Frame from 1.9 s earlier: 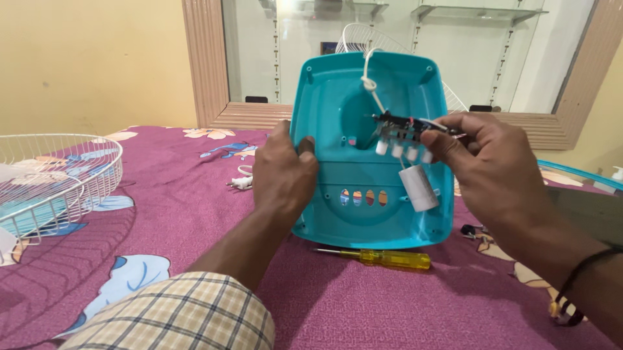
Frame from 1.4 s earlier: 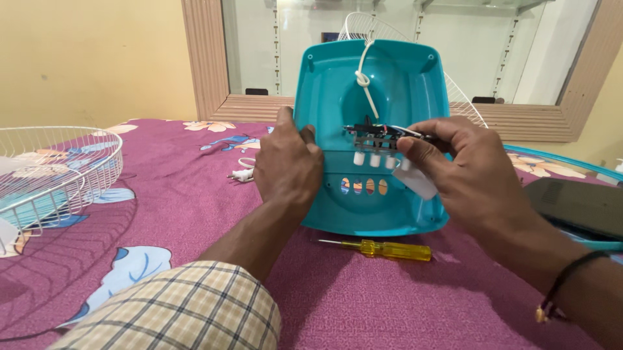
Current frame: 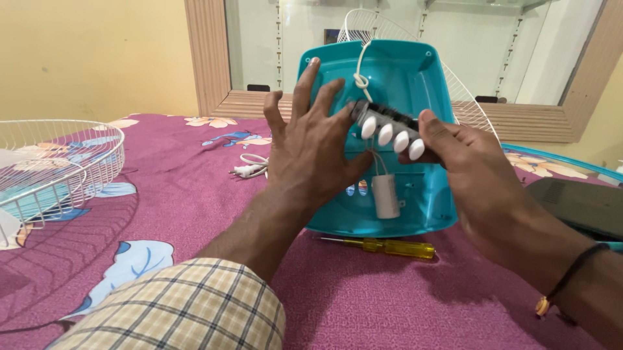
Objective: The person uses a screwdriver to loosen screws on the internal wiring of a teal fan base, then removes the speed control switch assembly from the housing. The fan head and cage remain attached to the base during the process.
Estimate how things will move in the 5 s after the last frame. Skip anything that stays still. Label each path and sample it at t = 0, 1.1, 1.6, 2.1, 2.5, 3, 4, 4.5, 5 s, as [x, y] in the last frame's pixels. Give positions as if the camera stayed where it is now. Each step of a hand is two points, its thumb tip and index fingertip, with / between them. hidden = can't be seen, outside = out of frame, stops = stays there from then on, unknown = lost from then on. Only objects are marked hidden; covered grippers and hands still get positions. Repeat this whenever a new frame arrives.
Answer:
teal fan base: [376, 138] [375, 131] [373, 133] [370, 133] [374, 130] [365, 134] [370, 128] [356, 127] [303, 130]
switch assembly with white buttons: [391, 127] [366, 125] [346, 117] [341, 121] [345, 104] [333, 114] [274, 175] stops
left hand: [366, 162]/[355, 110] [355, 116]/[361, 96] [345, 117]/[338, 99] [345, 122]/[339, 95] [342, 109]/[337, 89] [345, 116]/[331, 88] [313, 136]/[282, 114] [316, 150]/[305, 133] [261, 146]/[243, 143]
right hand: [429, 112]/[403, 152] [432, 116]/[402, 135] [431, 126]/[420, 134] [414, 157]/[420, 166] [416, 165]/[417, 183] [404, 169]/[404, 190] [411, 166]/[412, 175] [446, 112]/[425, 145] [426, 163]/[438, 150]

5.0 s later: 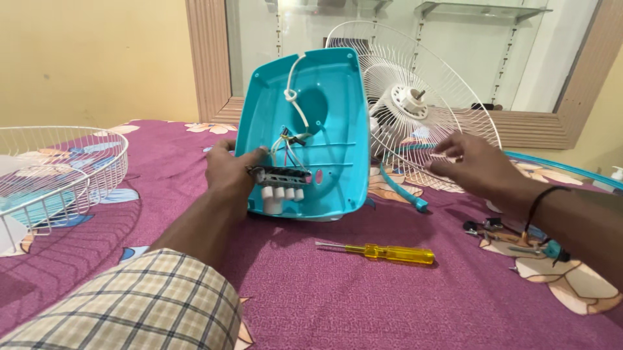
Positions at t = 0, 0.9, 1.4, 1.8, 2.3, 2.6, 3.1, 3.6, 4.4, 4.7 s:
teal fan base: [306, 134] [306, 138] [308, 134] [303, 136] [308, 136] [297, 131] [277, 106] [257, 102] [253, 108] [251, 105]
white fan head with wire cage: [406, 105] [408, 98] [412, 93] [413, 96] [418, 98] [417, 99] [416, 98] [394, 95] [395, 101] [395, 101]
left hand: [265, 150]/[247, 147] [307, 61]/[288, 69] [310, 41]/[304, 45] [336, 99]/[292, 78] [389, 181]/[343, 124] [360, 163]/[347, 117] [321, 141]/[312, 104] [262, 131]/[251, 106] [245, 149]/[229, 120] [242, 151]/[228, 138]
right hand: [427, 166]/[439, 153] [429, 189]/[431, 184] [427, 190]/[430, 184] [433, 180]/[432, 177] [440, 164]/[437, 174] [435, 166]/[433, 171] [415, 153]/[410, 150] [390, 152]/[381, 140] [400, 185]/[393, 167] [442, 191]/[443, 173]

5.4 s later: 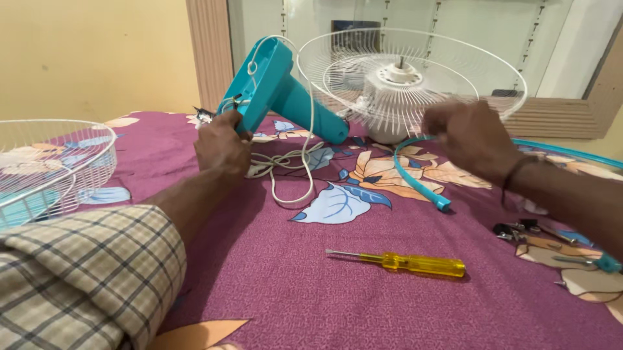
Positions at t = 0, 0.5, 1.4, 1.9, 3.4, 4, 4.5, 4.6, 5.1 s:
white fan head with wire cage: [399, 82] [405, 76] [411, 86] stops
yellow screwdriver: [407, 262] [407, 262] [407, 262] [407, 262] [407, 262] [413, 258] [572, 201] [585, 205] [557, 212]
left hand: [247, 135]/[242, 122] [252, 132]/[246, 120] [310, 122]/[289, 97] [337, 147]/[314, 151] [335, 146]/[334, 140] [308, 142]/[306, 132] [315, 140]/[320, 131] [326, 142]/[333, 130] [449, 194]/[445, 152]
right hand: [439, 131]/[432, 133] [412, 129]/[394, 119] [416, 181]/[410, 168] [474, 166]/[471, 166] [495, 215]/[492, 207] [406, 255]/[397, 238] [553, 189]/[564, 201] [570, 199]/[581, 209] [557, 218]/[566, 218]

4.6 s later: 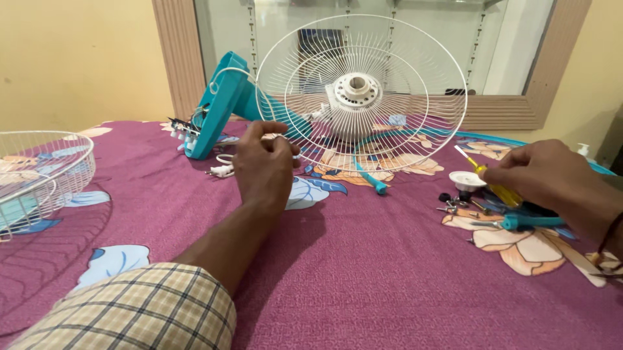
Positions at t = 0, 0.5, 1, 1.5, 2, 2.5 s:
yellow screwdriver: [494, 182] [475, 191] [481, 193] [469, 199] [485, 201] [485, 201]
left hand: [280, 141]/[286, 131] [385, 179]/[380, 144] [364, 179]/[354, 154] [362, 179]/[351, 147] [292, 139]/[281, 100] [264, 130]/[238, 87]
right hand: [486, 178]/[496, 187] [478, 195]/[487, 195] [483, 199]/[490, 197] [451, 180]/[461, 177] [405, 129]/[409, 100] [361, 128]/[378, 97]

